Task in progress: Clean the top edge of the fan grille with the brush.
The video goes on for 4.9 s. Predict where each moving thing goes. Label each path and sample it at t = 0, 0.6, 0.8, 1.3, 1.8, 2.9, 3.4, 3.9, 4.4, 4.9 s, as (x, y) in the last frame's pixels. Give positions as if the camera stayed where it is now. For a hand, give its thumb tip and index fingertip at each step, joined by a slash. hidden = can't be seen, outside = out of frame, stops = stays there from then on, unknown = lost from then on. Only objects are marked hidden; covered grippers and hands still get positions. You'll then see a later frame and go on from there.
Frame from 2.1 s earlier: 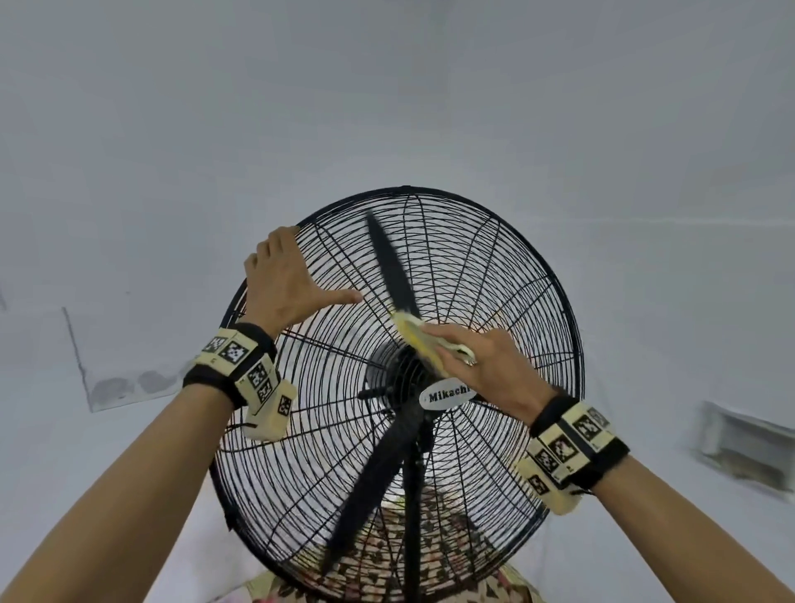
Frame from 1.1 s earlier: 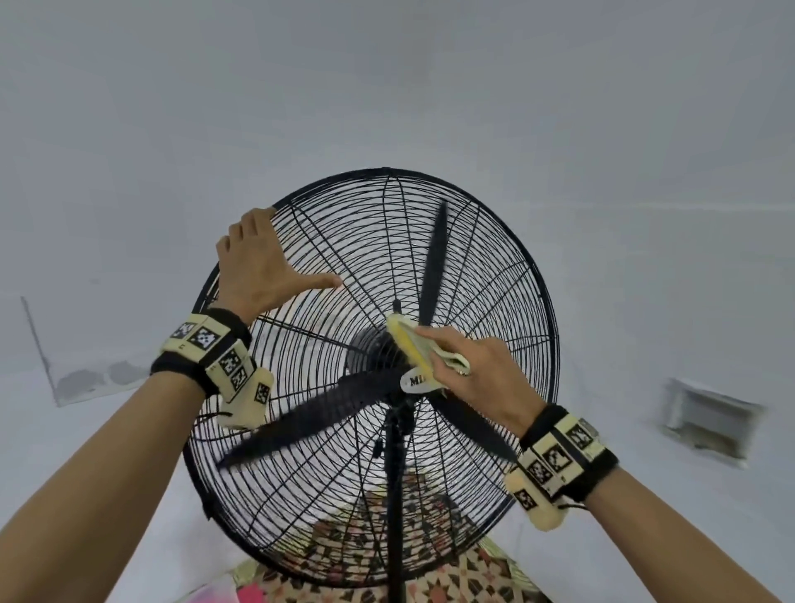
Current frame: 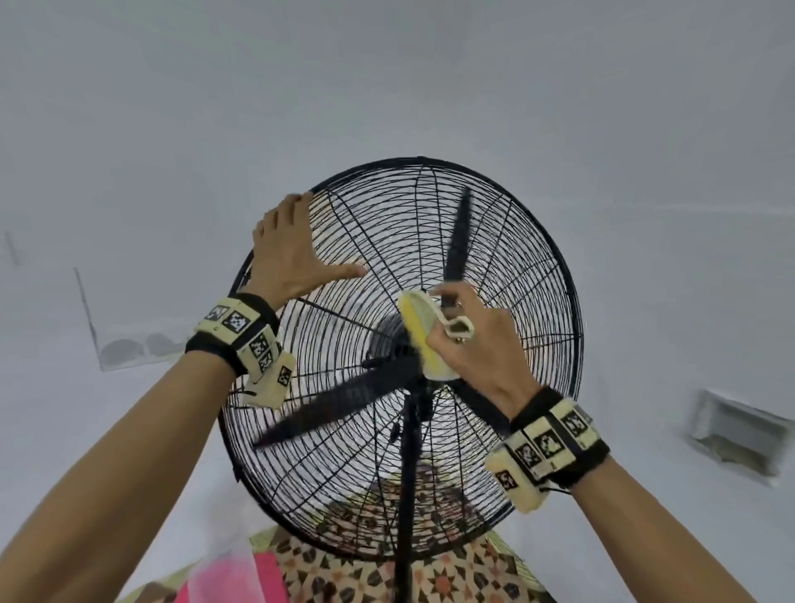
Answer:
pale green brush with yellow bristles: (427, 333) (283, 222) (288, 167) (298, 186) (259, 229) (340, 205) (276, 281) (308, 268) (361, 259) (329, 306)
left hand: (372, 268)/(307, 202) (312, 305)/(257, 275) (311, 304)/(258, 289) (310, 300)/(260, 283) (307, 299)/(260, 285) (312, 301)/(260, 280) (300, 304)/(260, 282) stops
right hand: (429, 328)/(432, 295) (289, 236)/(290, 213) (307, 193)/(306, 170) (302, 196)/(290, 185) (271, 244)/(238, 215) (355, 239)/(348, 196) (311, 298)/(284, 269) (329, 287)/(317, 257) (371, 282)/(369, 249) (351, 326)/(338, 294)

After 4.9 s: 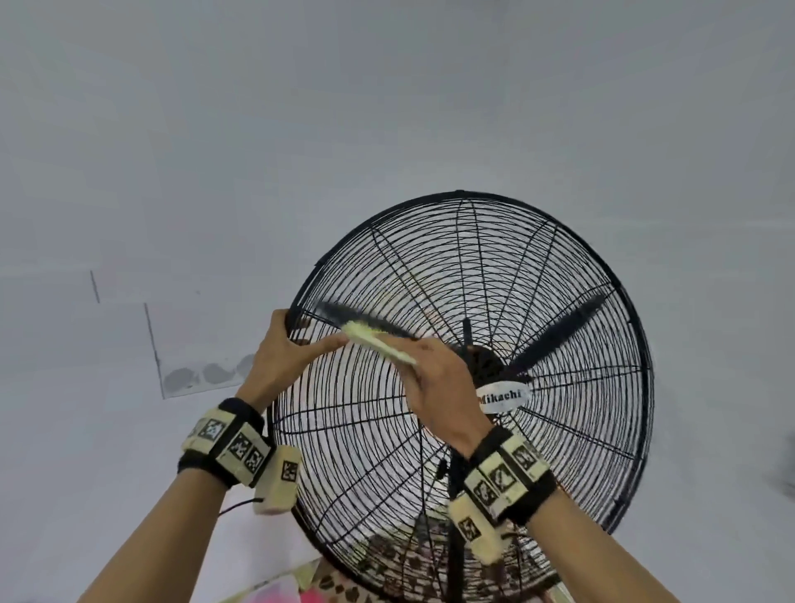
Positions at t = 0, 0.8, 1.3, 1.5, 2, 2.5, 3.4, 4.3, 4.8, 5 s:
pale green brush with yellow bristles: (376, 342) (430, 317) (417, 362) (449, 340) (453, 359) (467, 377) (475, 382) (356, 323) (317, 299) (290, 283)
right hand: (399, 362)/(386, 330) (445, 337)/(444, 314) (438, 384)/(425, 354) (459, 366)/(458, 337) (467, 375)/(463, 345) (483, 408)/(475, 373) (491, 402)/(486, 372) (364, 318)/(365, 306) (308, 268)/(319, 279) (290, 264)/(296, 270)

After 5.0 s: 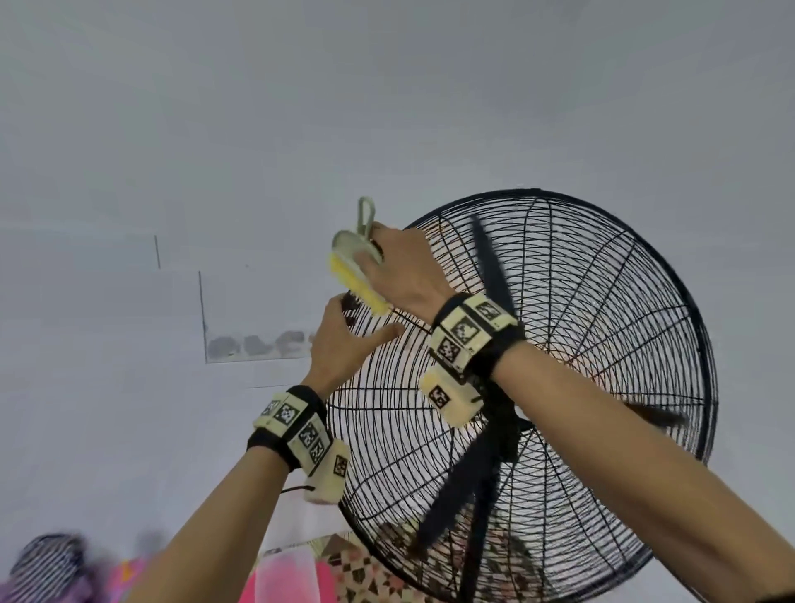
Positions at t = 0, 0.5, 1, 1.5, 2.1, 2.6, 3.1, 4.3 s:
pale green brush with yellow bristles: (356, 265) (349, 261) (366, 286) (381, 296) (410, 319) (427, 338) (467, 357) (520, 390)
black pedestal fan with round wire grille: (522, 400) (529, 398) (527, 396) (522, 395) (517, 393) (514, 393) (514, 392) (505, 388)
left hand: (402, 323)/(354, 296) (398, 328)/(351, 298) (396, 326)/(352, 302) (394, 327)/(350, 298) (395, 336)/(348, 300) stops
right hand: (359, 246)/(363, 253) (346, 244)/(352, 241) (355, 263)/(375, 270) (380, 299)/(362, 263) (399, 306)/(398, 301) (445, 355)/(424, 320) (455, 358)/(454, 347) (520, 402)/(510, 379)

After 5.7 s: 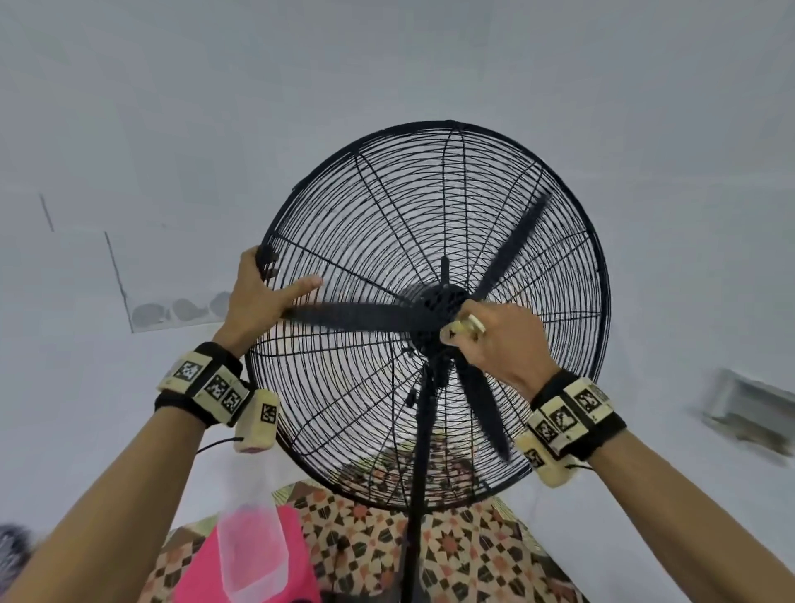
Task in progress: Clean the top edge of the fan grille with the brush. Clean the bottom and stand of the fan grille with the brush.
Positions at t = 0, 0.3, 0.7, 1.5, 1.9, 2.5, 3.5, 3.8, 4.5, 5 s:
pale green brush with yellow bristles: (465, 327) (463, 324) (480, 336) (239, 253) (226, 260) (223, 271) (279, 233) (282, 359) (322, 312) (346, 348)
left hand: (319, 279)/(271, 249) (318, 278)/(271, 249) (318, 278)/(269, 248) (302, 367)/(273, 341) (304, 365)/(275, 343) (304, 364)/(274, 340) (304, 363)/(277, 343) (301, 360)/(291, 351) (306, 371)/(278, 351) (304, 267)/(284, 261)
right hand: (452, 324)/(460, 319) (459, 321)/(461, 309) (477, 324)/(476, 313) (227, 237)/(228, 237) (228, 264)/(223, 252) (212, 259)/(243, 275) (292, 239)/(277, 215) (300, 374)/(268, 365) (335, 368)/(308, 328) (363, 391)/(334, 355)

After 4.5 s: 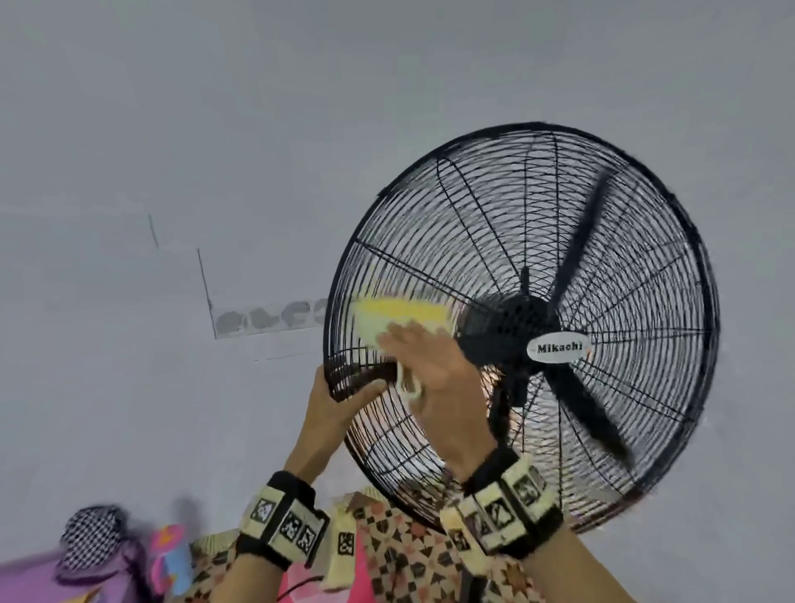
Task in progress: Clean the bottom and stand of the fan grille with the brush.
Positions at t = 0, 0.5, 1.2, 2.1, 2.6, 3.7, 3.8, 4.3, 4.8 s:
pale green brush with yellow bristles: (400, 323) (424, 362) (439, 337) (470, 325) (477, 325) (479, 327) (478, 338) (490, 361) (388, 343)
black pedestal fan with round wire grille: (522, 333) (527, 333) (521, 333) (505, 325) (495, 307) (468, 288) (465, 288) (455, 287) (463, 287)
left hand: (381, 383)/(351, 361) (382, 277)/(359, 272) (381, 291)/(359, 286) (369, 288)/(351, 286) (373, 284)/(353, 285) (362, 290)/(346, 287) (364, 289)/(349, 285) (362, 284)/(347, 276) (337, 284)/(350, 279)
right hand: (411, 382)/(386, 339) (442, 409)/(413, 368) (443, 404)/(427, 350) (485, 383)/(472, 330) (481, 375)/(475, 331) (486, 375)/(488, 338) (483, 387)/(482, 347) (507, 405)/(498, 366) (404, 377)/(400, 347)

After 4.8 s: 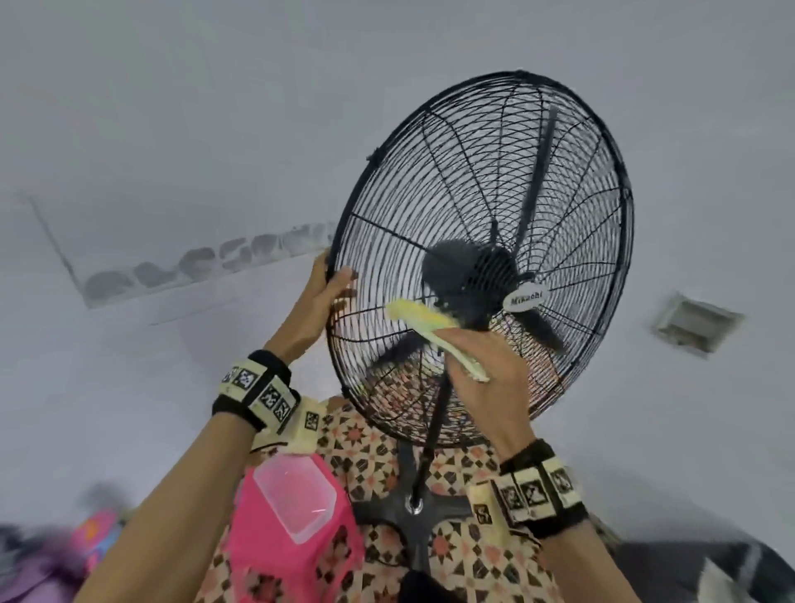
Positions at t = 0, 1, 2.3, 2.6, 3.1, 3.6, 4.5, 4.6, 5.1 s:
pale green brush with yellow bristles: (429, 327) (347, 374) (382, 375) (379, 383) (452, 358) (410, 361) (461, 335) (488, 330) (512, 323)
left hand: (347, 264)/(344, 251) (351, 274)/(356, 271) (360, 282)/(368, 280) (363, 286)/(370, 283) (364, 285)/(368, 283) (358, 284)/(368, 280) (344, 270)/(360, 292) (344, 268)/(358, 292) (339, 270)/(352, 296)
right hand: (450, 356)/(445, 331) (327, 405)/(341, 407) (334, 405)/(337, 381) (340, 405)/(340, 391) (458, 367)/(461, 351) (429, 371)/(431, 362) (473, 340)/(472, 336) (499, 333)/(499, 333) (523, 334)/(545, 308)

